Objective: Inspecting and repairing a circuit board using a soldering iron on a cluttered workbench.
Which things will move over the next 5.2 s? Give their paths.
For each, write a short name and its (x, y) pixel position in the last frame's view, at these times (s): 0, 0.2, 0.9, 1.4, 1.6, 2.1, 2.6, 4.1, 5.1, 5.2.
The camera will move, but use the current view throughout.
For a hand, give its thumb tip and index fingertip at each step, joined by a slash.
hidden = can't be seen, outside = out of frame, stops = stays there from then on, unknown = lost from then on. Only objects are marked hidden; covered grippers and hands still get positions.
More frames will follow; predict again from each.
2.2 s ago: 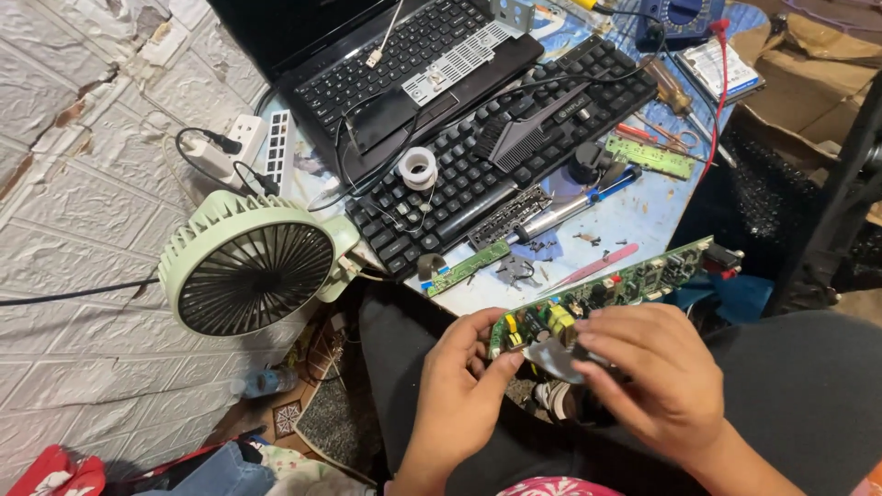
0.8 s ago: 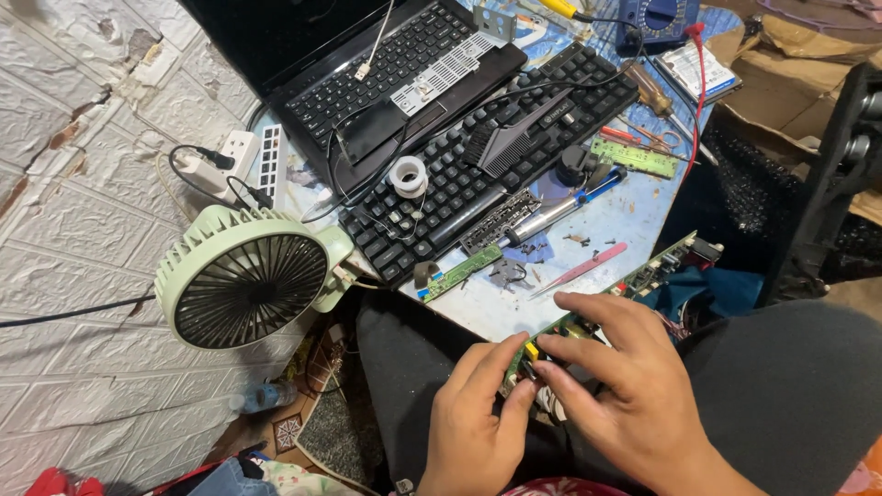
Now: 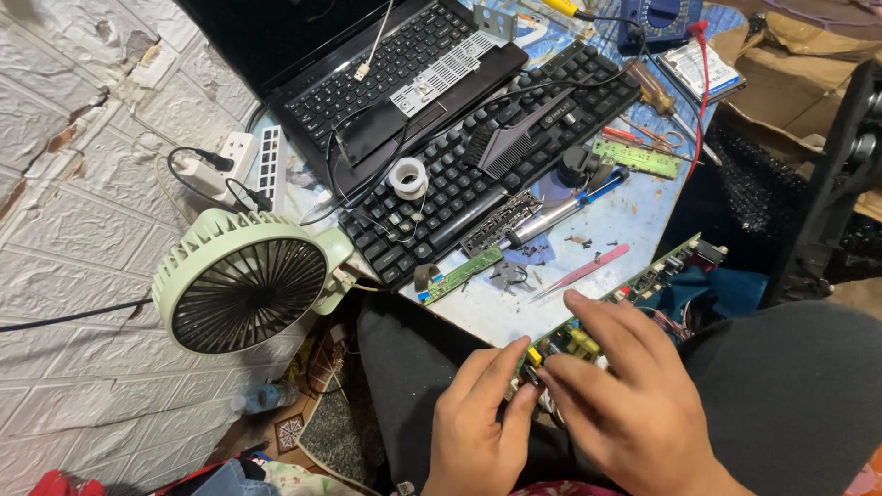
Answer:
left hand: (526, 386)/(526, 340) (526, 385)/(529, 340) (527, 363)/(529, 335) (542, 359)/(540, 347) (540, 357)/(539, 346) (531, 358)/(525, 347) (528, 356)/(520, 338) (534, 371)/(525, 353) stops
right hand: (545, 381)/(553, 364) (545, 395)/(550, 367) (550, 388)/(549, 355) (565, 384)/(551, 351) (564, 383)/(550, 352) (548, 384)/(553, 367) (549, 380)/(556, 370) (558, 394)/(569, 383) (568, 382)/(578, 339) (564, 373)/(571, 329)

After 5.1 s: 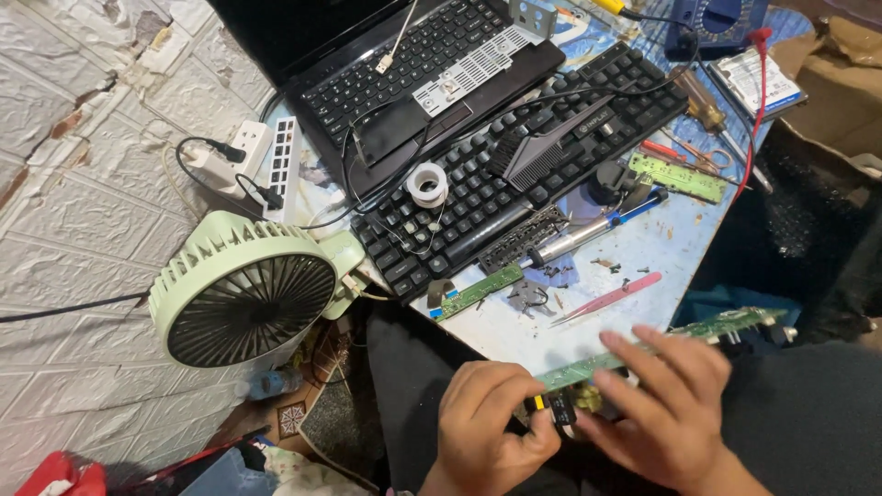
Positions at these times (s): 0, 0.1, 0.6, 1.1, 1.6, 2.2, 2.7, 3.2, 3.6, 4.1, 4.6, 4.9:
long green circuit board: (648, 351) (647, 356) (661, 367) (683, 383) (668, 369) (663, 366) (659, 362) (658, 361) (654, 359) stops
black cylindrical capacitor: (561, 408) (561, 410) (563, 406) (566, 402) (568, 398) (562, 378) (561, 376) (559, 374) stops
left hand: (542, 401)/(538, 388) (543, 407)/(542, 392) (556, 438)/(543, 422) (556, 451)/(553, 445) (550, 392)/(550, 371) (543, 377)/(546, 359) (540, 377)/(546, 352) (539, 377)/(547, 352) (538, 371)/(543, 351) stops
right hand: (582, 419)/(597, 375) (578, 409)/(589, 363) (616, 421)/(609, 400) (642, 448)/(622, 422) (582, 410)/(593, 363) (575, 398)/(577, 349) (574, 395)/(574, 345) (572, 396)/(572, 344) stops

